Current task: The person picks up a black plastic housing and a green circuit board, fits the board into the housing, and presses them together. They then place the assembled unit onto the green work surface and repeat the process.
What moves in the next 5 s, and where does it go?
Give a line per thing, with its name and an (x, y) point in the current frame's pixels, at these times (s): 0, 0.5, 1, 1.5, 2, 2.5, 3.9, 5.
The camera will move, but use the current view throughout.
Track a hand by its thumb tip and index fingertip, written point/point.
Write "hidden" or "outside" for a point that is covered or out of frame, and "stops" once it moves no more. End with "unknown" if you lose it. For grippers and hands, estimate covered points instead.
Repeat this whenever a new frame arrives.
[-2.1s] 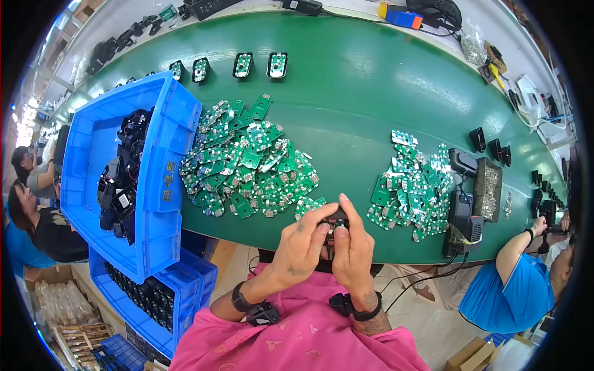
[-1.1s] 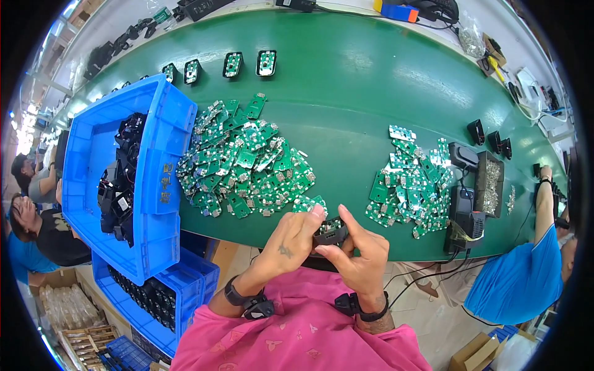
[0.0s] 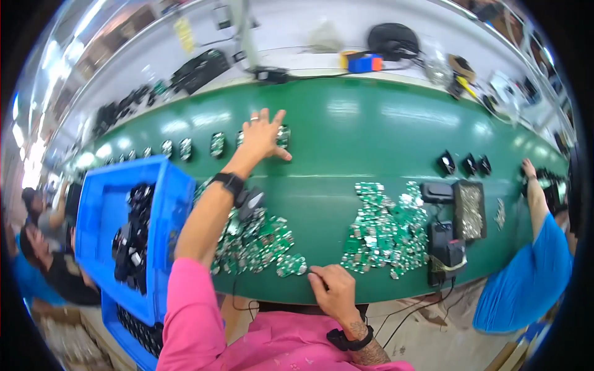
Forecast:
black plastic housing: (446, 163) (441, 165) (430, 143) (276, 292) (292, 286) (291, 300) (304, 273) (306, 276)
green circuit board: (295, 266) (295, 266) (295, 266) (290, 264) (304, 269) (309, 283) stops
left hand: (288, 155)/(283, 117) (431, 173)/(441, 147) (423, 156)/(424, 137) (265, 292)/(274, 285) (301, 283)/(303, 281) (302, 299)/(305, 297) (308, 292)/(306, 255) (304, 294)/(308, 256)
right hand: (311, 275)/(313, 271) (307, 279)/(310, 278) (308, 278)/(310, 274) (302, 272)/(302, 263) (316, 282)/(315, 267) (313, 290)/(315, 263) (325, 284)/(324, 272) (319, 294)/(321, 293)

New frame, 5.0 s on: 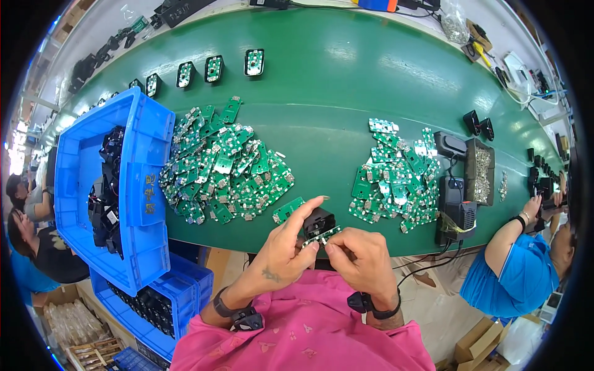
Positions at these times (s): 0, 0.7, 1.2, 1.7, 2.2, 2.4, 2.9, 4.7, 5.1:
black plastic housing: (317, 225) (314, 221) (317, 216) (326, 216) (319, 201) (318, 204) (315, 210) (315, 204) (304, 181)
green circuit board: (322, 237) (316, 229) (314, 229) (323, 237) (321, 215) (321, 210) (317, 210) (316, 208) (305, 178)
left hand: (313, 247)/(318, 201) (309, 239)/(312, 197) (311, 244)/(313, 199) (313, 240)/(319, 210) (311, 221)/(312, 185) (309, 228)/(318, 194) (316, 210)/(320, 191) (312, 209)/(317, 191) (306, 219)/(281, 169)
right hand: (331, 248)/(333, 246) (321, 240)/(323, 239) (323, 235)/(329, 231) (320, 228)/(319, 232) (329, 231)/(330, 236) (330, 222)/(334, 230) (324, 220)/(332, 187) (315, 236)/(331, 194) (322, 193)/(319, 190)

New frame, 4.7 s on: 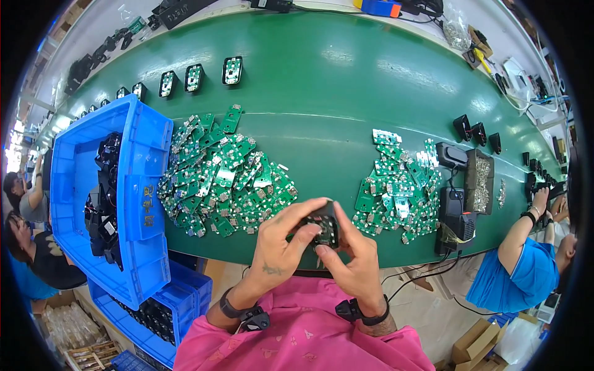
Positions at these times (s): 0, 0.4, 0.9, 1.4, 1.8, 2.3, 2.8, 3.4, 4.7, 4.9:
black plastic housing: (322, 227) (292, 209) (279, 60) (266, 63) stops
green circuit board: (322, 231) (291, 207) (278, 58) (266, 63) stops
black plastic housing: hidden hidden hidden (72, 222) (275, 254) (307, 235) (313, 244) (317, 250) (323, 245) (330, 242)
green circuit board: (291, 226) (291, 226) (291, 226) (291, 226) (303, 228) (329, 250) (356, 236) (340, 241) (330, 256) (335, 254)
left hand: (315, 225)/(319, 207) (310, 237)/(285, 187) (105, 208)/(92, 181) (90, 231)/(66, 205) (292, 271)/(272, 223) (322, 259)/(330, 237) (327, 266)/(316, 216) (330, 266)/(321, 220) (341, 274)/(331, 226) (340, 268)/(333, 219)
right hand: (317, 251)/(334, 209) (325, 208)/(321, 204) (291, 63)/(289, 68) (282, 145)/(290, 133) (315, 239)/(316, 223) (342, 239)/(338, 240) (363, 225)/(357, 232) (345, 234)/(338, 241) (344, 252)/(342, 249) (351, 256)/(347, 246)

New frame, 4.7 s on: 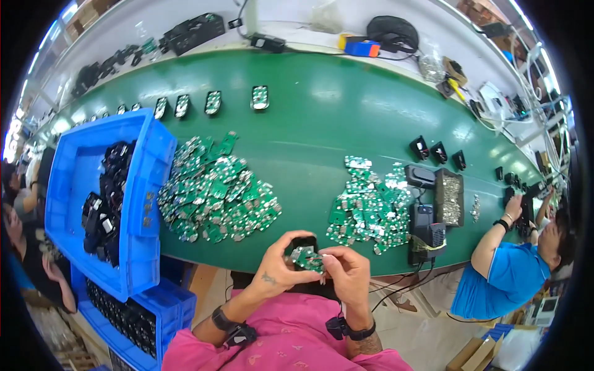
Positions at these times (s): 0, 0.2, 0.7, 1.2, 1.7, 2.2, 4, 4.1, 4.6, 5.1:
black plastic housing: (303, 250) (308, 247) (306, 248) (299, 235) (294, 231) (292, 226) (310, 221) (311, 220) (302, 220) (301, 228)
green circuit board: (309, 260) (314, 257) (305, 251) (304, 241) (301, 239) (297, 237) (320, 240) (319, 240) (306, 235) (302, 231)
left hand: (319, 276)/(310, 235) (318, 269)/(311, 228) (305, 258)/(307, 229) (299, 250)/(296, 220) (296, 249)/(294, 218) (290, 247)/(296, 215) (309, 240)/(324, 210) (309, 240)/(323, 209) (289, 238)/(308, 212) (297, 233)/(302, 213)
right hand: (322, 258)/(320, 255) (328, 261)/(324, 252) (315, 257)/(313, 247) (318, 249)/(313, 246) (309, 247)/(308, 246) (306, 246)/(306, 242) (326, 226)/(334, 242) (325, 227)/(334, 242) (310, 238)/(316, 243) (307, 233)/(316, 233)

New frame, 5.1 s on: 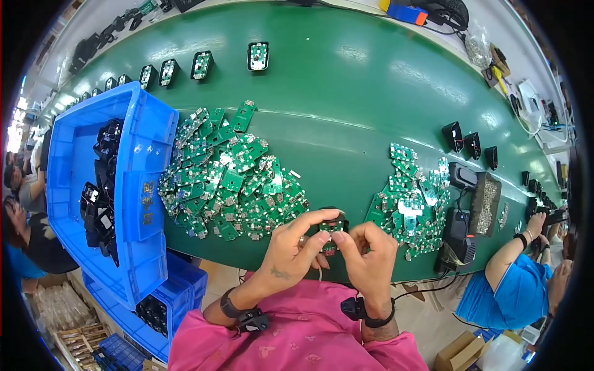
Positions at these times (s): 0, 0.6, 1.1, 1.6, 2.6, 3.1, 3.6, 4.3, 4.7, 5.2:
black plastic housing: (331, 230) (334, 223) (330, 221) (332, 224) (316, 166) (297, 54) hidden hidden hidden hidden
green circuit board: (331, 232) (334, 228) (330, 221) (326, 206) (315, 166) (298, 53) hidden hidden hidden hidden
black plastic housing: (453, 136) (453, 136) (453, 136) (453, 136) (453, 136) (453, 136) (453, 136) (398, 200) (361, 235) (334, 251)
green circuit board: hidden hidden hidden hidden hidden (415, 250) (415, 250) (415, 250) (412, 251) (365, 269)
left hand: (326, 238)/(333, 212) (325, 228)/(330, 207) (322, 224)/(326, 204) (324, 236)/(329, 217) (327, 191)/(324, 129) (296, 68)/(303, 37) (417, 132)/(419, 89) (472, 123)/(466, 126) (357, 224)/(372, 207) (340, 237)/(352, 242)
right hand: (338, 236)/(347, 235) (336, 230)/(342, 202) (335, 225)/(341, 196) (327, 238)/(341, 201) (347, 256)/(361, 199) unknown

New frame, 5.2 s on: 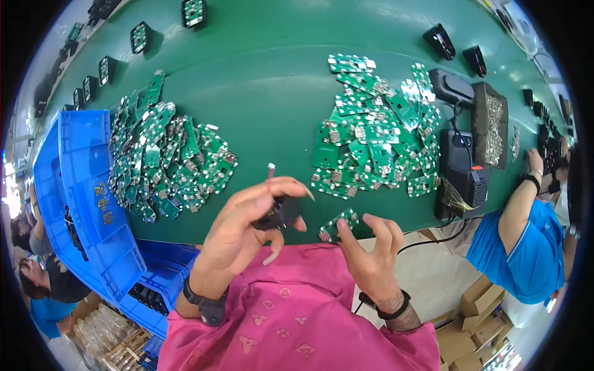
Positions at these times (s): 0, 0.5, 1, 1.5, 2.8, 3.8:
black plastic housing: (277, 212) (295, 248) (290, 236) (286, 206) (287, 214) (257, 195)
green circuit board: (339, 225) (323, 222) (286, 229) (286, 232) (286, 225) (286, 194)
left hand: (267, 195)/(298, 196) (301, 246)/(318, 249) (300, 241)/(309, 216) (288, 260)/(294, 182) (286, 238)/(287, 179) (274, 216)/(264, 162)
right hand: (350, 243)/(345, 224) (341, 230)/(337, 207) (321, 236)/(309, 222) (319, 238)/(303, 231) (307, 237)/(308, 235) (301, 187)/(309, 176)

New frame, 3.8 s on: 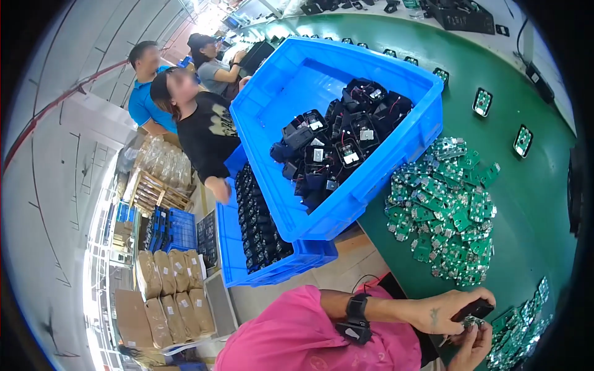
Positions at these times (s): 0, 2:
green circuit board: (473, 322) (473, 309)
left hand: (463, 328)/(491, 299) (470, 308)/(484, 291)
right hand: (477, 325)/(480, 321) (471, 319)/(467, 328)

